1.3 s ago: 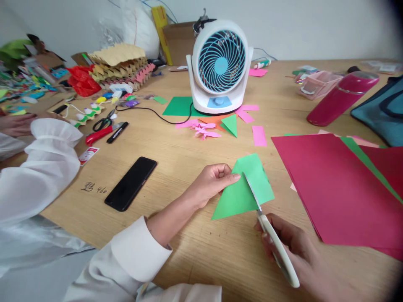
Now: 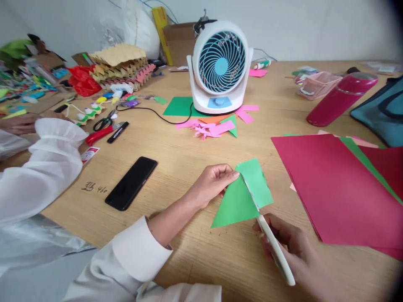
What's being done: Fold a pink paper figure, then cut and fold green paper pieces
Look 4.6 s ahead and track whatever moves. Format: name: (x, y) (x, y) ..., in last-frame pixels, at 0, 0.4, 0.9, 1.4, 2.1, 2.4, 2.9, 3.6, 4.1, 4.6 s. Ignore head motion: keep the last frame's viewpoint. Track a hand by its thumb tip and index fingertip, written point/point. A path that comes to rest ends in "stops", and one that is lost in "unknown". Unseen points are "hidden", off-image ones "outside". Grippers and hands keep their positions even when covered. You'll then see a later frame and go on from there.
white-handled scissors: (263, 221) (264, 223) (265, 224) (264, 222) (263, 219) (264, 217) (296, 211) (349, 201) stops
green paper triangle: (239, 200) (239, 207) (239, 212) (240, 215) (238, 214) (238, 212) (233, 196) (225, 186) stops
green paper offcut strip: hidden hidden hidden hidden hidden (249, 178) (249, 178) (249, 178) (253, 151) (263, 135)
left hand: (241, 174)/(229, 184) (244, 176)/(230, 186) (247, 179)/(231, 190) (251, 182)/(234, 192) (249, 182)/(231, 192) (247, 180)/(232, 190) (237, 170)/(227, 180) (225, 161)/(218, 173) stops

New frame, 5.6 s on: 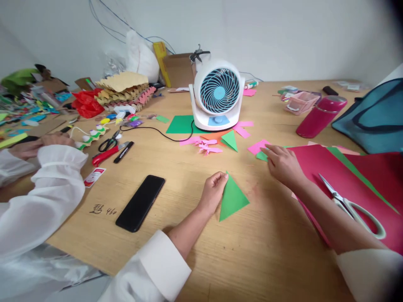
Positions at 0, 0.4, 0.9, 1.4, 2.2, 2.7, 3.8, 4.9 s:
green paper triangle: (232, 198) (232, 196) (253, 192) (259, 195) (265, 198) (258, 185) (255, 195) (251, 201)
left hand: (230, 175)/(224, 186) (226, 174)/(222, 184) (248, 188)/(240, 190) (260, 203)/(248, 202) (246, 186)/(237, 192) (237, 178)/(230, 185) (236, 182)/(233, 183) (236, 201)/(244, 193)
right hand: (268, 158)/(259, 151) (246, 196)/(240, 193) (256, 199)/(256, 203) (251, 212)/(258, 218) (256, 210)/(271, 219) (264, 206)/(270, 214) (287, 199)/(275, 194) (268, 206)/(268, 194)

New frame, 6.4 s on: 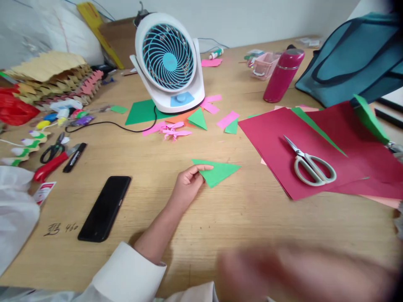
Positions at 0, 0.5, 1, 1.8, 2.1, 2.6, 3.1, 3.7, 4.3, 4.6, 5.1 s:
green paper triangle: (217, 172) (214, 173) (214, 171) (218, 175) (217, 177) (218, 183) (219, 182) (220, 182) (220, 187) (222, 191) (222, 196)
left hand: (203, 174)/(209, 167) (205, 175)/(211, 169) (206, 176)/(208, 168) (215, 183)/(209, 179) (215, 181)/(206, 183) (215, 181)/(206, 183) (217, 184)/(209, 182) (214, 182)/(210, 180) (209, 178)/(208, 176) (212, 182)/(212, 183) (227, 207)/(220, 200)

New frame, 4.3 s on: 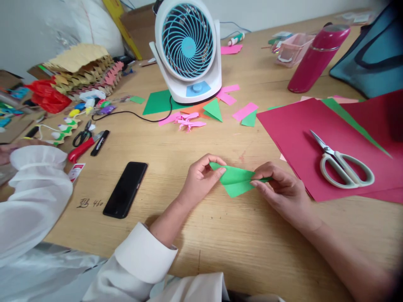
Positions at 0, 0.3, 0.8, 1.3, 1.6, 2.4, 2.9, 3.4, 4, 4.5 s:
green paper triangle: (237, 180) (239, 183) (239, 189) (238, 188) (242, 190) (245, 201) stops
left hand: (227, 169)/(224, 168) (229, 174)/(229, 175) (244, 200)/(237, 193) (233, 186)/(232, 189) (237, 192)/(234, 195) (243, 200)/(238, 199) (242, 197)/(237, 200) (238, 194)/(236, 198) (234, 189)/(233, 193) (232, 187)/(232, 193)
right hand: (253, 183)/(255, 184) (253, 185)/(255, 185) (248, 191)/(248, 190) (252, 186)/(254, 185) (257, 180)/(254, 188) (265, 192)/(263, 197) (264, 201)/(264, 207) (264, 201)/(265, 207) (263, 200)/(266, 206) (273, 222)/(264, 213)

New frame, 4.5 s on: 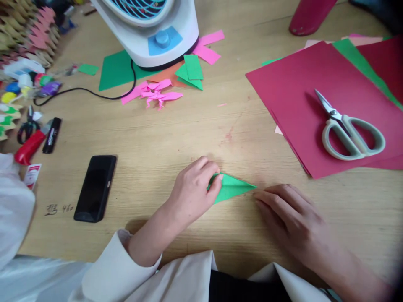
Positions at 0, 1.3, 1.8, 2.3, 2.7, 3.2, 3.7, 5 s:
green paper triangle: (231, 187) (233, 186) (231, 185) (230, 186) (228, 186) (227, 187) (229, 186) (223, 181)
left hand: (217, 175)/(217, 181) (219, 174)/(218, 178) (218, 174)/(217, 178) (218, 173)/(216, 178) (217, 175)/(214, 178) (217, 175)/(217, 171) (217, 193)/(227, 181) (224, 203)/(239, 183)
right hand: (264, 208)/(254, 201) (268, 190)/(264, 192) (256, 186)/(256, 189) (254, 183)/(256, 188) (252, 182)/(256, 187) (252, 183)/(256, 188) (252, 183)/(256, 189) (256, 188)/(257, 190)

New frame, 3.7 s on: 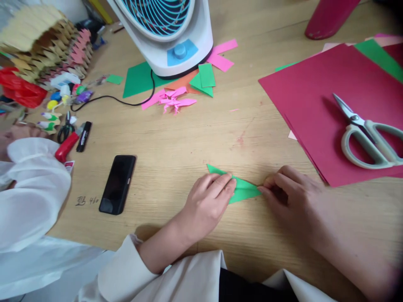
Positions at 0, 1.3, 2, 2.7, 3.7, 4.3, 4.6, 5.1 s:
green paper triangle: (239, 189) (234, 183) (232, 182) (231, 183) stops
left hand: (228, 195)/(238, 184) (234, 205)/(250, 186) (233, 204)/(250, 187) (236, 206)/(250, 187) (238, 207)/(249, 188) (239, 209)/(247, 188) (245, 221)/(247, 189) (245, 227)/(245, 189)
right hand: (263, 187)/(267, 193) (268, 193)/(268, 194) (280, 216)/(264, 193) (282, 213)/(266, 194) stops

